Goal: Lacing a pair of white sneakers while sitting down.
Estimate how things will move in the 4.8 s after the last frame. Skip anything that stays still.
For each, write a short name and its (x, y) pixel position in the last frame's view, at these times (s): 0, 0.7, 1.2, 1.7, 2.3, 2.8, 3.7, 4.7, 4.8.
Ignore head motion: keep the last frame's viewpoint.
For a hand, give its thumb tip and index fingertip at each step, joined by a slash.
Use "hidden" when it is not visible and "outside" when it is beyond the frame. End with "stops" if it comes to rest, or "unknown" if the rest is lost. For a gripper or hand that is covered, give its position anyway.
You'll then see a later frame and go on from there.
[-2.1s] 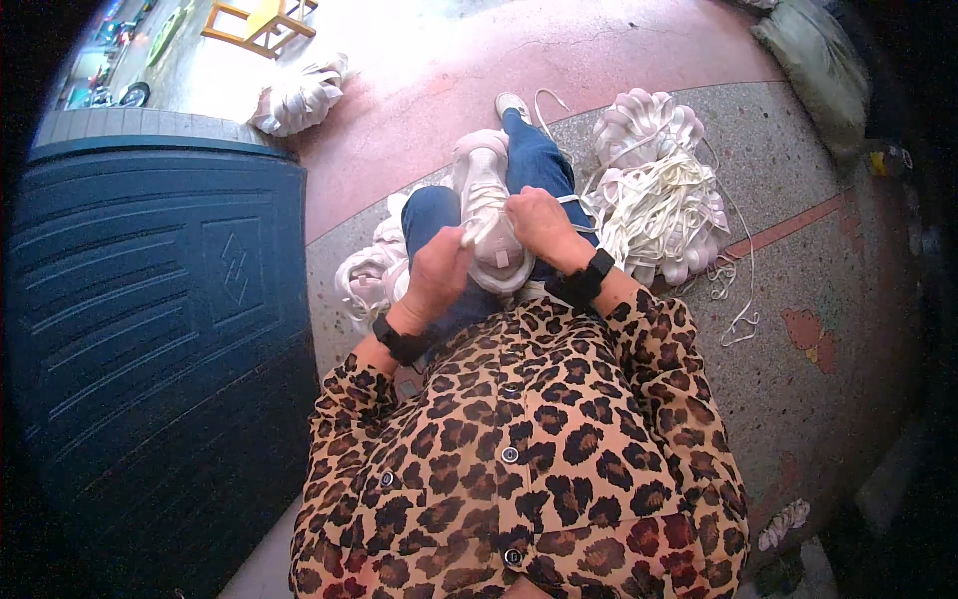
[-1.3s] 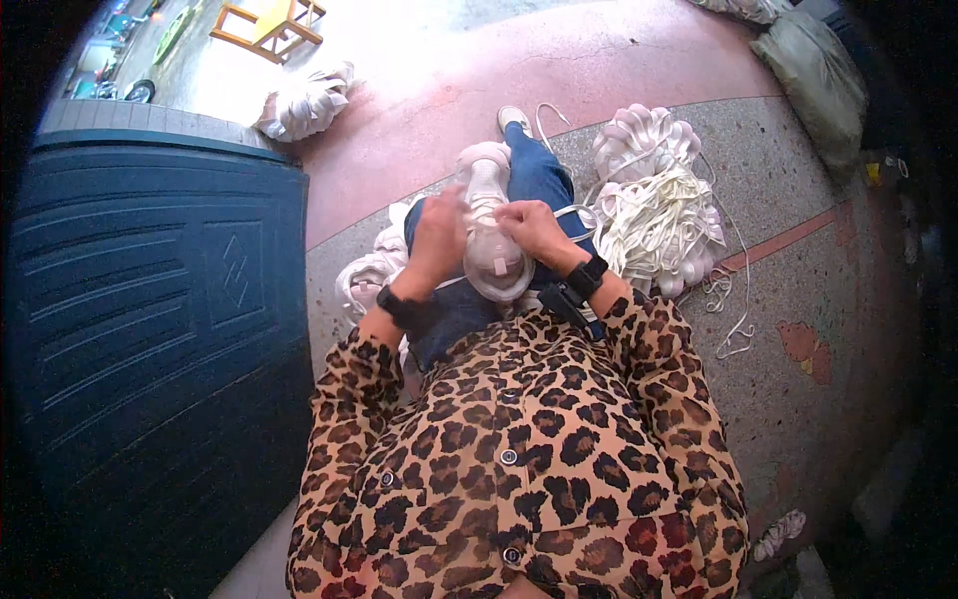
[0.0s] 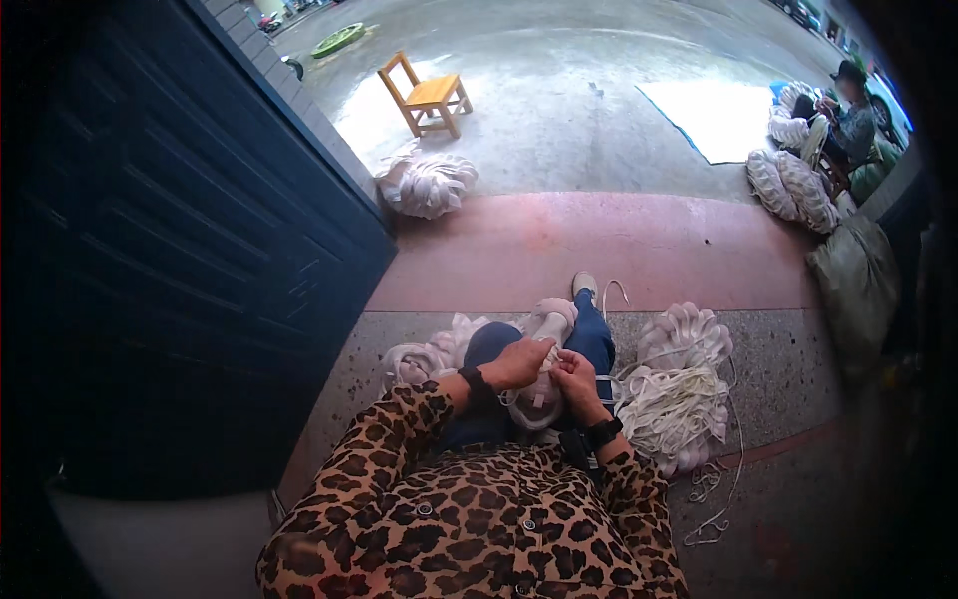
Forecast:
left hand: (537, 364)/(550, 344) (540, 363)/(543, 339) (540, 360)/(541, 343) (543, 362)/(543, 346) (537, 356)/(536, 344) (396, 321)/(396, 313) (350, 302)/(355, 309) (494, 336)/(486, 340) (497, 313)/(501, 322)
right hand: (550, 370)/(554, 357) (546, 365)/(551, 355) (544, 373)/(544, 359) (549, 373)/(555, 359) (553, 370)/(553, 364) (664, 371)/(655, 368) (726, 448)/(723, 446) (620, 343)/(616, 329) (634, 329)/(626, 316)

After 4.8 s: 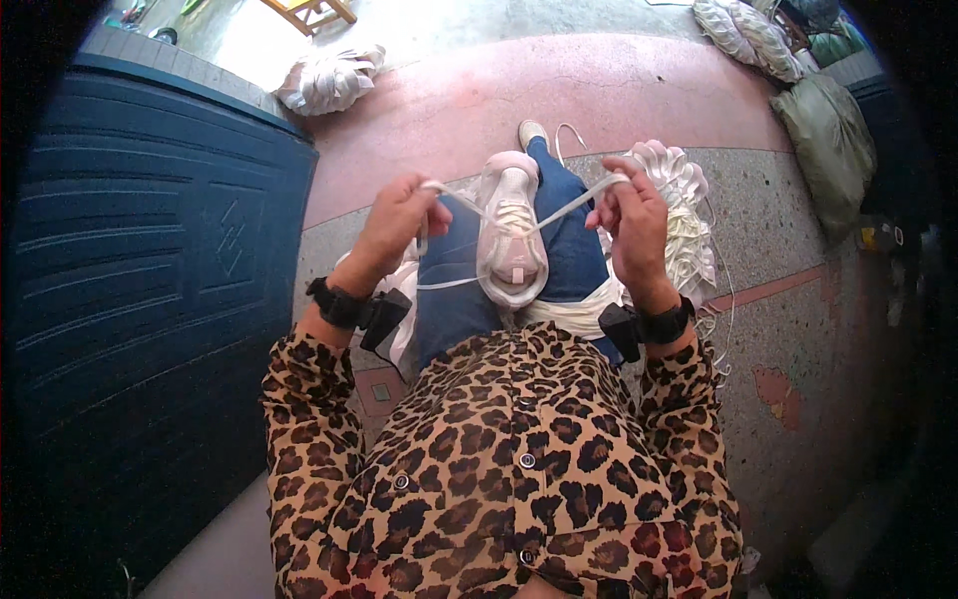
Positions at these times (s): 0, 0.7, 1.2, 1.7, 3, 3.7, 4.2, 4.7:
left hand: (431, 191)/(440, 201) (483, 259)/(489, 248) (487, 255)/(488, 250) (482, 242)/(478, 243) (489, 255)/(482, 243) (475, 206)/(486, 191) (485, 221)/(496, 205) (480, 226)/(474, 226)
right hand: (614, 182)/(600, 167) (571, 281)/(566, 274) (553, 252)/(552, 250) (550, 242)/(555, 245) (546, 251)/(556, 245) (543, 245)/(540, 237) (541, 246)/(543, 243) (544, 238)/(543, 233)

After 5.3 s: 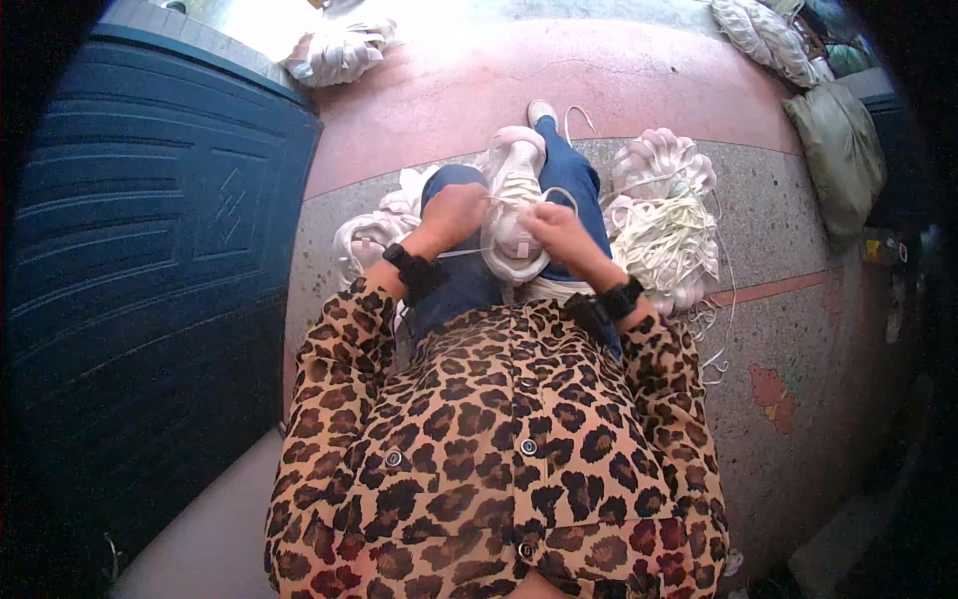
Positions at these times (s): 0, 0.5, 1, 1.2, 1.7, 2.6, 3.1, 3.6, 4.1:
white shoelace: (518, 195) (519, 190) (549, 201) (566, 201) (528, 195) (526, 199) (520, 195) (521, 198) (529, 195)
left hand: (488, 199)/(483, 203) (479, 193)/(478, 187) (500, 184)/(501, 176) (555, 211)/(558, 203) (381, 109)/(395, 113) (446, 171)/(451, 176) (479, 216)/(477, 218) (499, 222)/(488, 217) (522, 235)/(517, 226)
right hand: (523, 218)/(519, 227) (509, 219)/(515, 220) (794, 224)/(776, 201) (775, 150)/(751, 146) (768, 169)/(756, 159) (562, 225)/(563, 224) (551, 228)/(550, 221) (552, 228)/(557, 227) (551, 235)/(551, 231)

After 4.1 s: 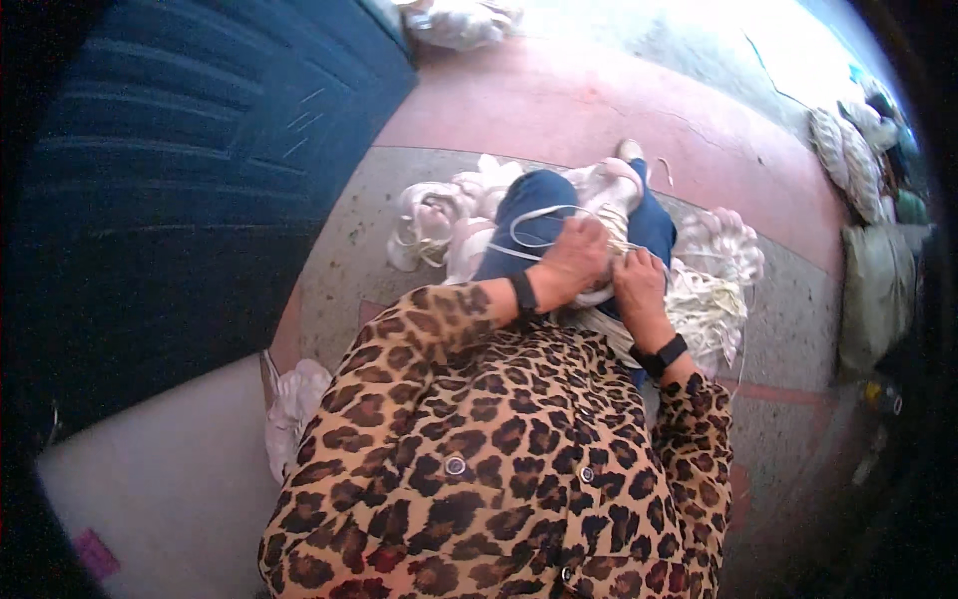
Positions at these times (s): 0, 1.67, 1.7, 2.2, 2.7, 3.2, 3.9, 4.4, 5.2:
white and pink sneaker upper: (605, 229) (595, 295) (595, 295) (595, 295) (595, 295) (595, 295) hidden hidden hidden
white shoelace: (611, 229) (663, 263) stops
white and pink sneaker upper: (428, 219) (435, 199) (445, 188) (598, 209) (604, 206) (615, 212) (612, 218) (609, 221) (583, 205)
white shoelace: hidden (405, 145) (431, 127) (533, 207) (554, 183) (578, 189) (572, 209) (577, 215) (510, 107)
left hand: (597, 264)/(594, 254) (408, 160)/(414, 144) (418, 129)/(423, 110) (493, 245)/(491, 246) (504, 228)/(504, 224) (540, 203)/(551, 175) (530, 231)/(529, 224) (542, 228)/(535, 227) (409, 48)/(435, 79)
right hand: (619, 273)/(620, 270) (547, 273)/(537, 251) (531, 274)/(525, 249) (595, 227)/(591, 225) (590, 245)/(590, 230) (613, 259)/(601, 237) (609, 272)/(603, 243) (609, 271)/(602, 245) (583, 267)/(578, 245)

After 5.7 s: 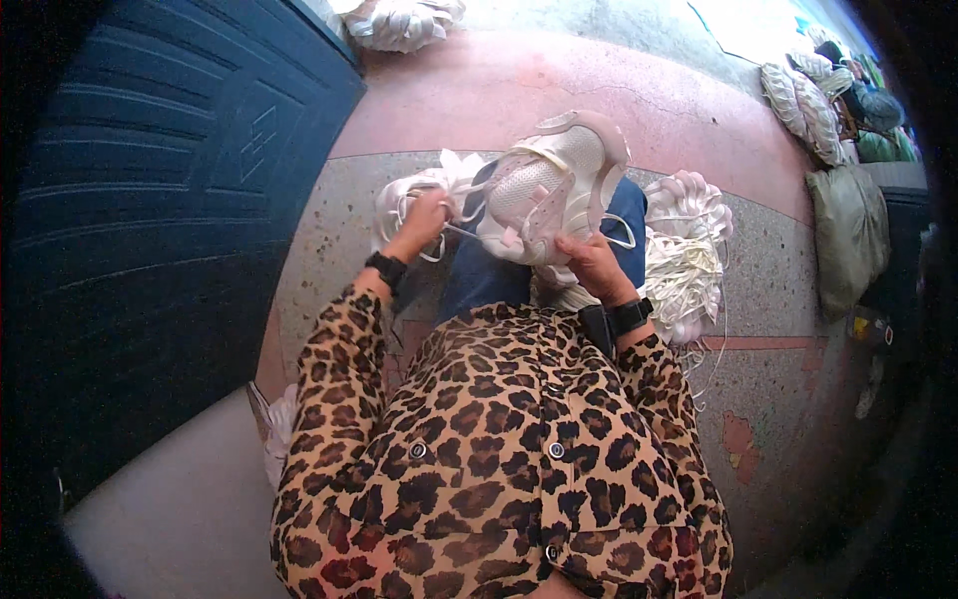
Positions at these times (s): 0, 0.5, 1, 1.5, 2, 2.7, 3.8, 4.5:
white and pink sneaker upper: (549, 190) (565, 220) (563, 224) (568, 221) (562, 215) (568, 222) stops
white shoelace: (472, 180) (498, 180) (539, 214) (536, 212) (539, 200) (694, 164) (861, 113) (533, 25)
left hand: (445, 204)/(451, 205) (448, 205)/(449, 202) (525, 233)/(510, 228) (524, 239)/(513, 228) (515, 224)/(510, 225) (420, 24)/(418, 20) (830, 110)/(807, 130) unknown
right hand: (559, 240)/(551, 225) (603, 248)/(587, 229) (596, 248)/(581, 240) (584, 257)/(599, 244) (579, 252)/(591, 242) (774, 98)/(744, 82) unknown

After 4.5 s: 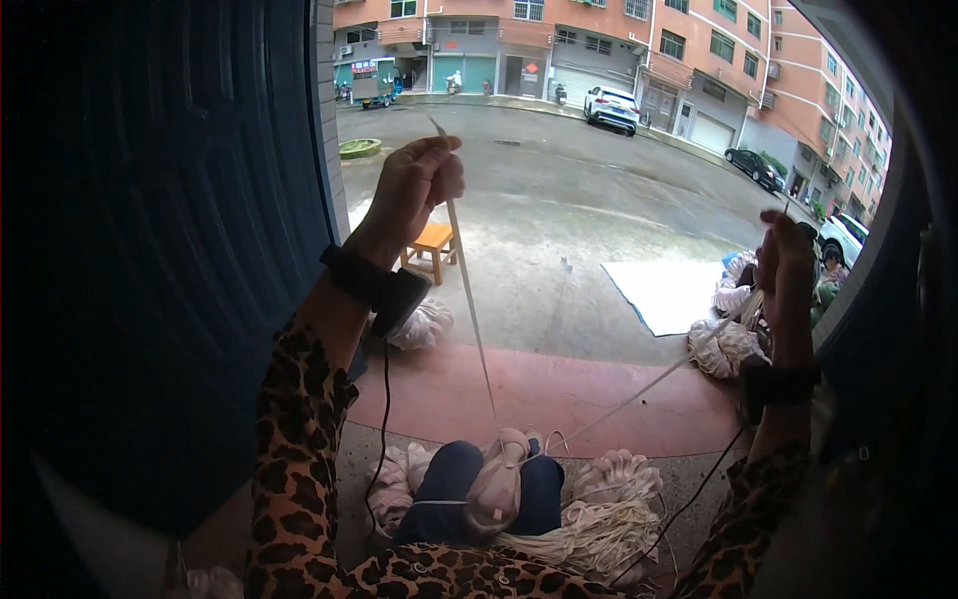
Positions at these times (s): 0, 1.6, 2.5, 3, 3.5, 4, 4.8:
white shoelace: (476, 329) (501, 426) (511, 462) (510, 462) (507, 468) (509, 468) (515, 464)
left hand: (442, 144)/(458, 146) (376, 208)/(365, 214) (504, 465)/(503, 473) (501, 467)/(502, 474) (496, 476)/(494, 477) (503, 480)/(492, 480) (506, 480)/(499, 479)
right hand: (780, 217)/(764, 215) (811, 328)/(803, 327) (521, 477)/(521, 473) (511, 476)/(512, 475) (503, 485)/(510, 484) (512, 487)/(511, 483) (514, 482)/(512, 477)

